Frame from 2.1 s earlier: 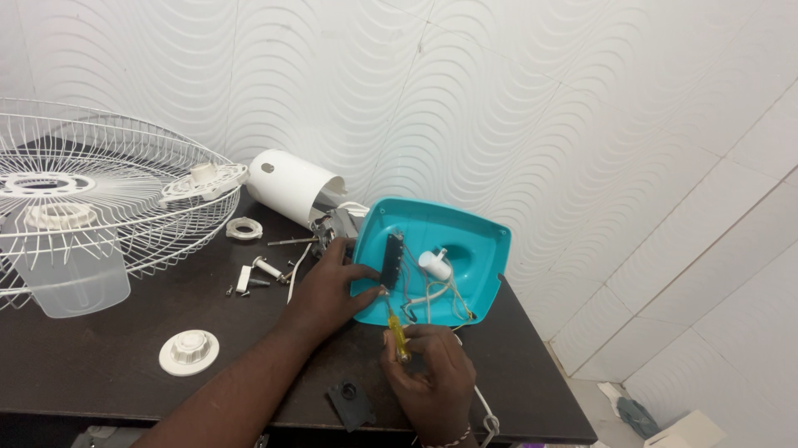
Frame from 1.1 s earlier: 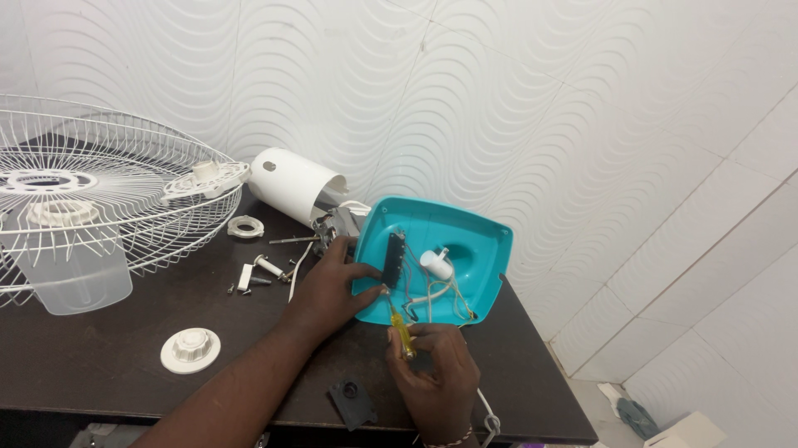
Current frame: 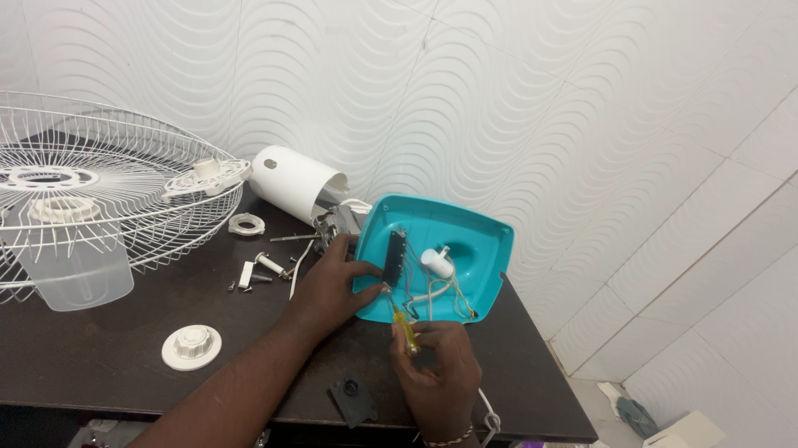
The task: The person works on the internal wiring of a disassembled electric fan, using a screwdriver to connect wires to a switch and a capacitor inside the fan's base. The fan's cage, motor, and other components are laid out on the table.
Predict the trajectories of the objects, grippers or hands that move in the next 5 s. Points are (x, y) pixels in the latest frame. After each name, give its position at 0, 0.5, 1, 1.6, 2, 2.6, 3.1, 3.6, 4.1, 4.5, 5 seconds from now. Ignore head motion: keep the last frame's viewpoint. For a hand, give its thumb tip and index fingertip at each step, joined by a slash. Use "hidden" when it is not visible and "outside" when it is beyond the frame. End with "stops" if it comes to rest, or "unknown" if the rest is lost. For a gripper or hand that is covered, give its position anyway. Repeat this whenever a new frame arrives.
yellow-handled screwdriver: (403, 324) (411, 319) (406, 319) (400, 316) (450, 323) (440, 311) (438, 312) (437, 309) (434, 309) (417, 315) (419, 306)
left hand: (386, 295)/(380, 279) (385, 295)/(380, 278) (384, 294)/(380, 276) (382, 295)/(378, 277) (381, 291)/(375, 272) (388, 319)/(394, 316) (384, 321)/(384, 319) (387, 321)/(379, 322) (388, 319)/(384, 310) (393, 291)/(388, 284) (391, 289)/(391, 287)
right hand: (392, 334)/(418, 340) (411, 325)/(434, 334) (394, 327)/(418, 322) (397, 326)/(410, 306) (468, 312)/(476, 297) (429, 307)/(433, 298) (424, 308)/(426, 299) (424, 309)/(426, 299) (419, 306)/(423, 297) (398, 303)/(399, 295) (397, 295)/(398, 287)

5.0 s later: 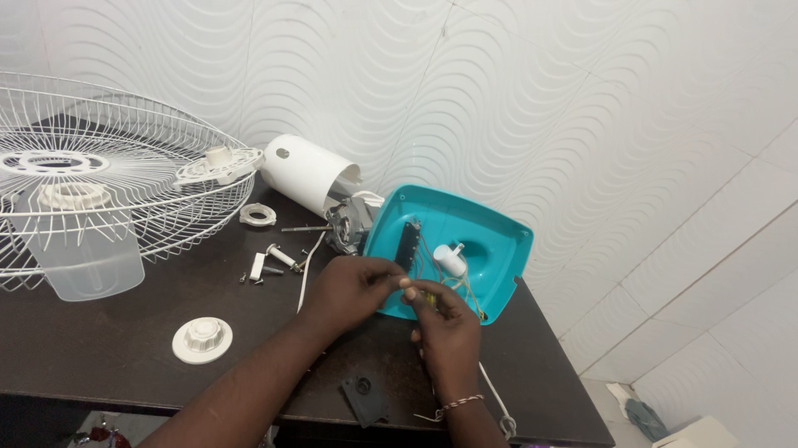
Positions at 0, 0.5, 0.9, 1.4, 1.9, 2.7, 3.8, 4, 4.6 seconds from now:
yellow-handled screwdriver: (430, 301) (427, 303) (424, 302) (423, 300) (420, 300) (428, 337) (415, 316) stops
left hand: (402, 284)/(401, 281) (385, 263)/(360, 246) (395, 277)/(373, 237) (395, 283)/(372, 239) (394, 284)/(368, 240) (399, 284)/(374, 239) stops
right hand: (408, 290)/(408, 282) (405, 289)/(406, 289) (401, 288)/(403, 289) (397, 286)/(405, 290) (396, 285)/(400, 288) (429, 297)/(438, 284) (420, 321)/(404, 323) stops

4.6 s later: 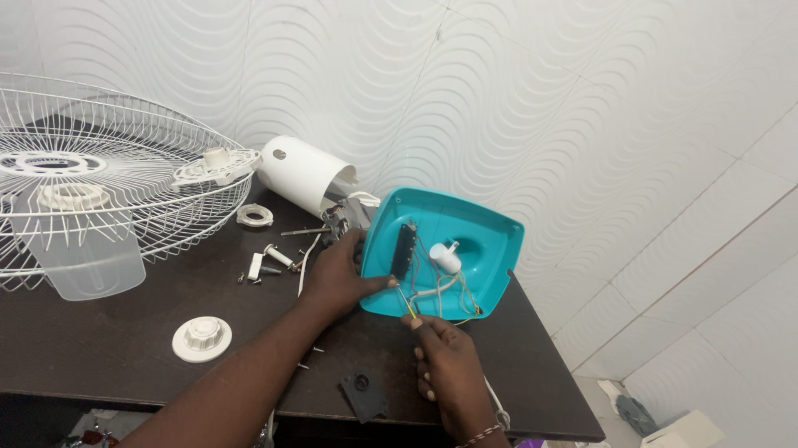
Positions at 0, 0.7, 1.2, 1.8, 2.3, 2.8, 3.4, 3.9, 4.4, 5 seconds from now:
yellow-handled screwdriver: (413, 316) (422, 327) (413, 324) (409, 332) (413, 331) (414, 337) (420, 329) (406, 330) (410, 331) (405, 327)
right hand: (415, 323)/(402, 321) (428, 318)/(401, 318) (416, 313)/(394, 310) (409, 315)/(390, 309) (412, 312)/(396, 305) (415, 307)/(395, 296) (420, 308)/(392, 295) (408, 316)/(381, 302) stops

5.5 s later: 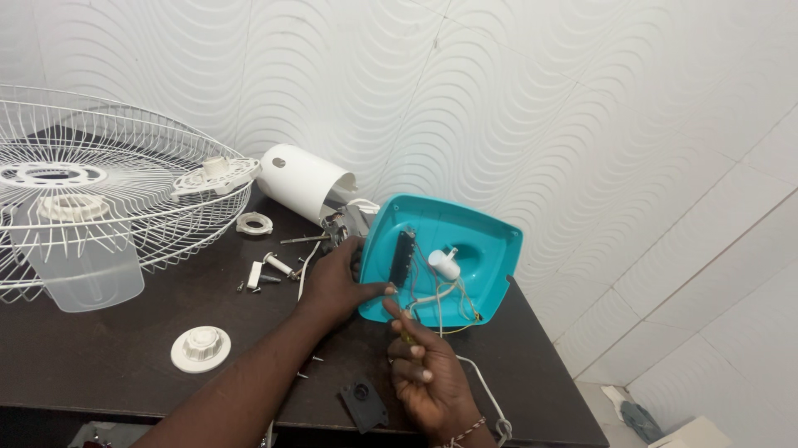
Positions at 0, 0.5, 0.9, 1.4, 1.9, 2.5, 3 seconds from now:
right hand: (410, 316)/(388, 304) (413, 321)/(386, 303) (410, 316)/(393, 307) (417, 315)/(399, 307) (409, 320)/(383, 307) (416, 323)/(396, 308) (414, 335)/(395, 303)

